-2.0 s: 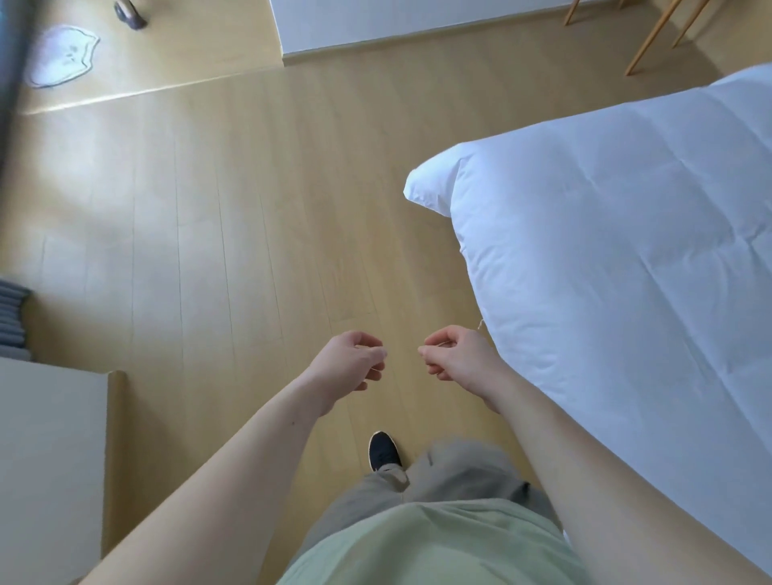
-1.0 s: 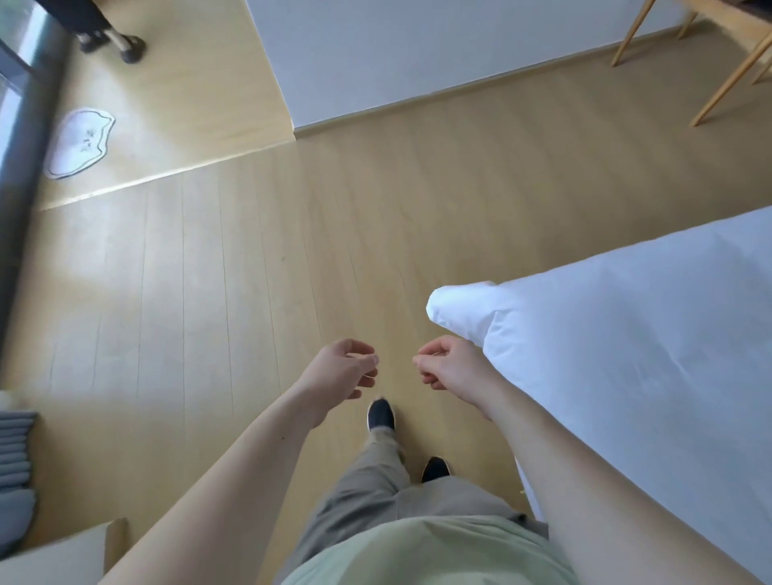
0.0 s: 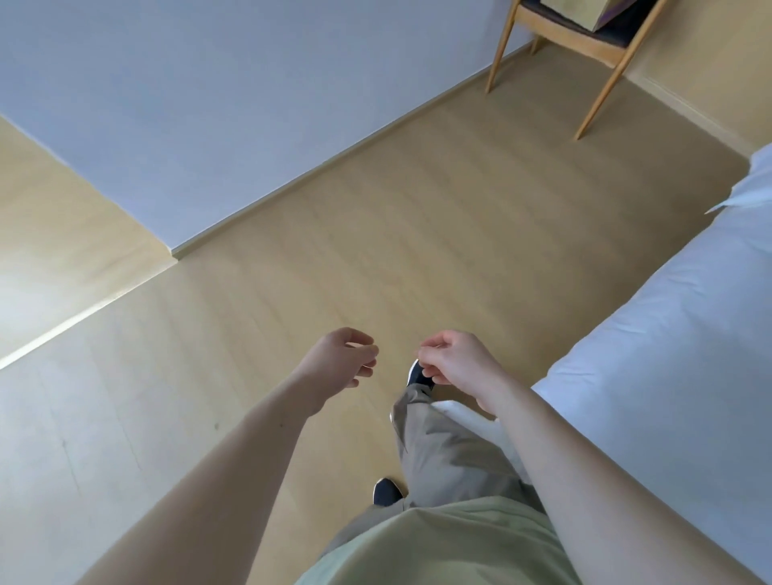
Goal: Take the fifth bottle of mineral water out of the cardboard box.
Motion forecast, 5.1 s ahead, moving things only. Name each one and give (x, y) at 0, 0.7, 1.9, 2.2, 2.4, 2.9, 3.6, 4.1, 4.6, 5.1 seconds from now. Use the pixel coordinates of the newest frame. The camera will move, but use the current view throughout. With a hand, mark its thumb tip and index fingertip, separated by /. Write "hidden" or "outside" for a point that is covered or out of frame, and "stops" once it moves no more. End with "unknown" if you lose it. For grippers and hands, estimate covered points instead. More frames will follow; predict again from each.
left hand: (373, 349)/(372, 345) (457, 146)/(454, 150) outside outside outside outside outside outside outside outside
right hand: (419, 352)/(420, 351) (475, 158)/(475, 164) outside outside outside outside outside outside outside outside

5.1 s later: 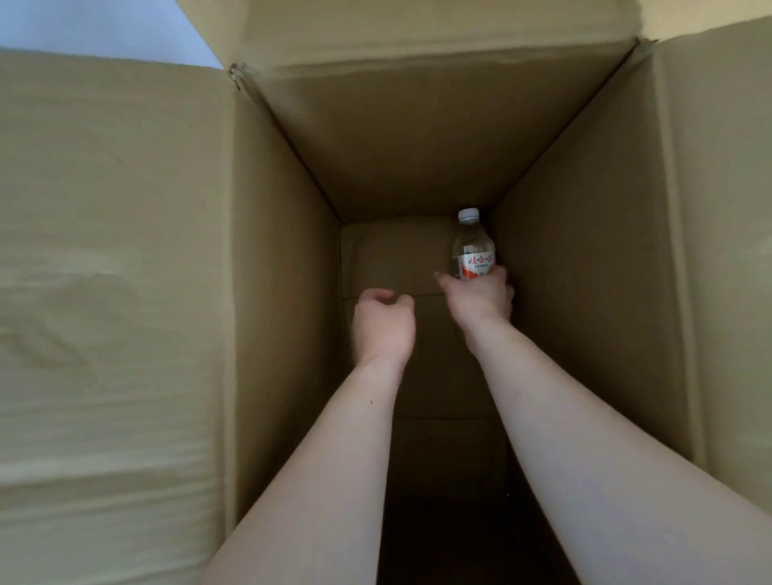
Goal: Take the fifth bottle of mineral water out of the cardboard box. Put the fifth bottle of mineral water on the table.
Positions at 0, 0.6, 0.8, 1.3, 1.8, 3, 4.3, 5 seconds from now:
clear water bottle with red label: (474, 264) (465, 269) (460, 273) (454, 362) (490, 500) outside outside outside
left hand: (401, 293)/(391, 284) (401, 287)/(391, 286) (404, 290)/(397, 291) (406, 354)/(399, 351) (401, 481)/(391, 459) outside outside outside
right hand: (436, 270)/(490, 265) (444, 281)/(488, 266) (437, 287)/(479, 276) (416, 364)/(469, 339) (432, 502)/(511, 444) outside outside outside

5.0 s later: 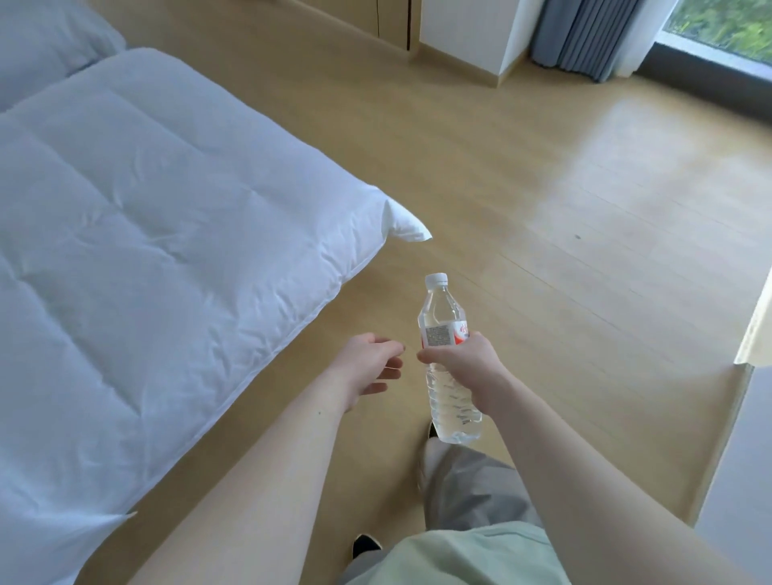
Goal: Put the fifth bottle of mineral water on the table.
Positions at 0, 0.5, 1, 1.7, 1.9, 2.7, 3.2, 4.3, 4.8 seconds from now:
clear water bottle with red label: (449, 358) (503, 233) (507, 142) (504, 58) (509, 29) outside outside outside outside
left hand: (402, 346)/(399, 348) (461, 231)/(457, 238) (462, 145)/(461, 153) (468, 59)/(466, 66) (474, 39)/(472, 45) outside/(424, 2) outside outside outside
right hand: (417, 357)/(433, 348) (476, 230)/(491, 226) (484, 138)/(499, 136) (486, 53)/(497, 57) (493, 26)/(502, 30) outside outside outside outside

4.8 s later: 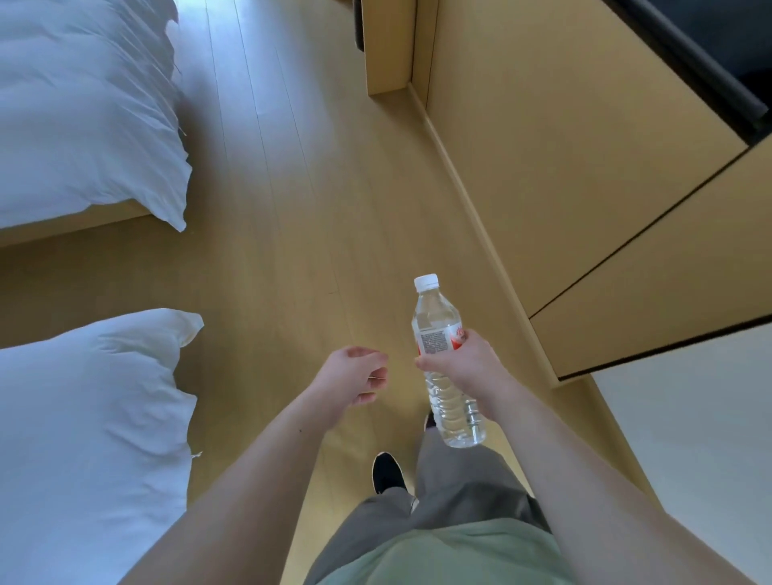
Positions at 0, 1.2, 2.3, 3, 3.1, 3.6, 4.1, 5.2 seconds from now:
clear water bottle with red label: (444, 362) (373, 106) outside outside outside outside outside outside
left hand: (385, 357)/(384, 357) (327, 99)/(328, 108) outside outside outside outside outside outside
right hand: (414, 360)/(438, 342) (350, 94)/(369, 99) outside outside outside outside outside outside

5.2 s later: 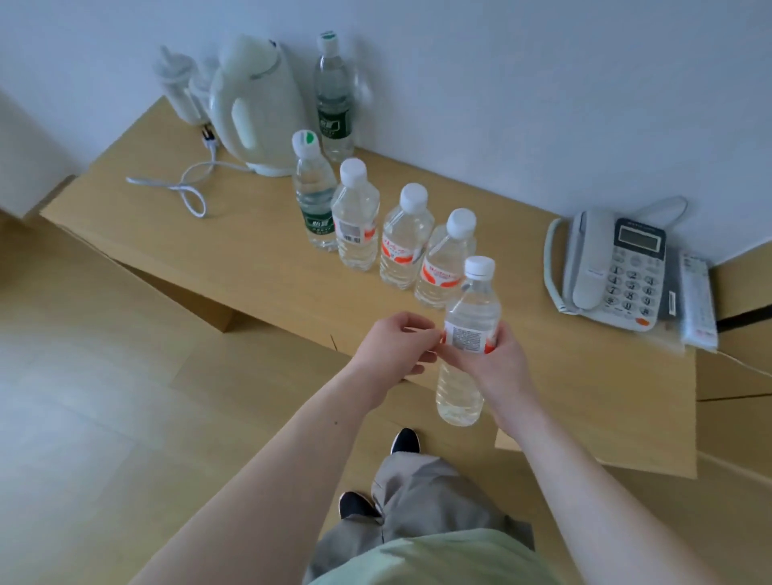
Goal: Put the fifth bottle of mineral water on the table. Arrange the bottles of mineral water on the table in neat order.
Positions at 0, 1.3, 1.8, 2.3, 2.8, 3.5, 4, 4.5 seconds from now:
clear water bottle with red label: (468, 343) (462, 299) stops
clear water bottle with green label: (316, 197) (316, 197) (316, 197) (324, 211) (327, 213) (356, 166) (369, 141) (373, 136)
left hand: (435, 333)/(434, 331) (401, 218)/(407, 207) (332, 149)/(335, 135) (327, 153)/(322, 122) (321, 155)/(324, 134) (353, 102)/(358, 85) (366, 75)/(375, 60) (368, 61)/(381, 49)
right hand: (432, 346)/(462, 324) (459, 254)/(522, 207) (377, 189)/(422, 130) (339, 174)/(367, 126) (314, 160)/(343, 124) (334, 106)/(370, 95) (352, 113)/(380, 94) (358, 114)/(385, 99)

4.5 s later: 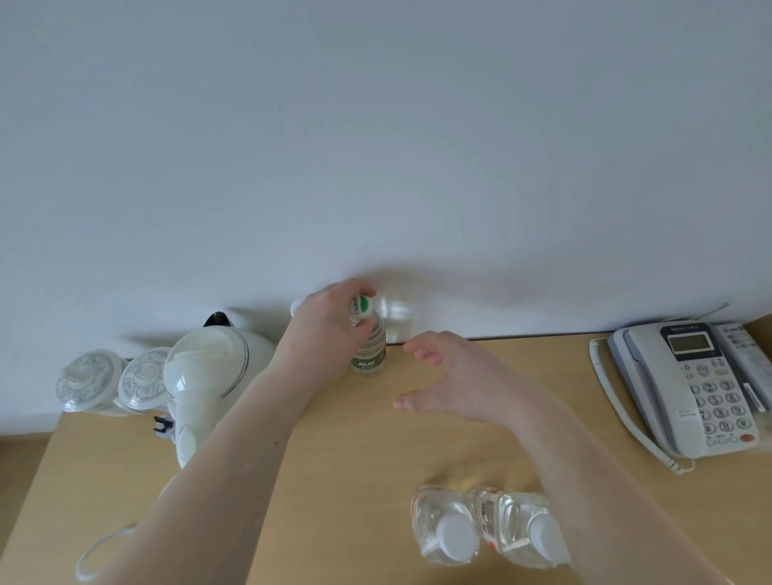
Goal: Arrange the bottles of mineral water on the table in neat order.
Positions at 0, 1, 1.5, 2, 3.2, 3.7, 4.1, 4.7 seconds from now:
clear water bottle with green label: (367, 338) (352, 322) stops
clear water bottle with red label: (445, 525) (445, 525) (447, 521) (446, 433) (417, 335) (423, 341) stops
left hand: (365, 317)/(373, 293) (462, 484)/(467, 468) (471, 534)/(472, 495) (460, 438)/(463, 410) (418, 321)/(427, 302) (469, 336)/(466, 303) (556, 480)/(541, 437) (554, 562)/(562, 518)
right hand: (393, 402)/(399, 343) (477, 528)/(462, 457) (491, 529)/(472, 447) (467, 442)/(454, 369) (439, 365)/(438, 312) (490, 404)/(476, 360) (548, 469)/(520, 425) (574, 514)/(540, 467)

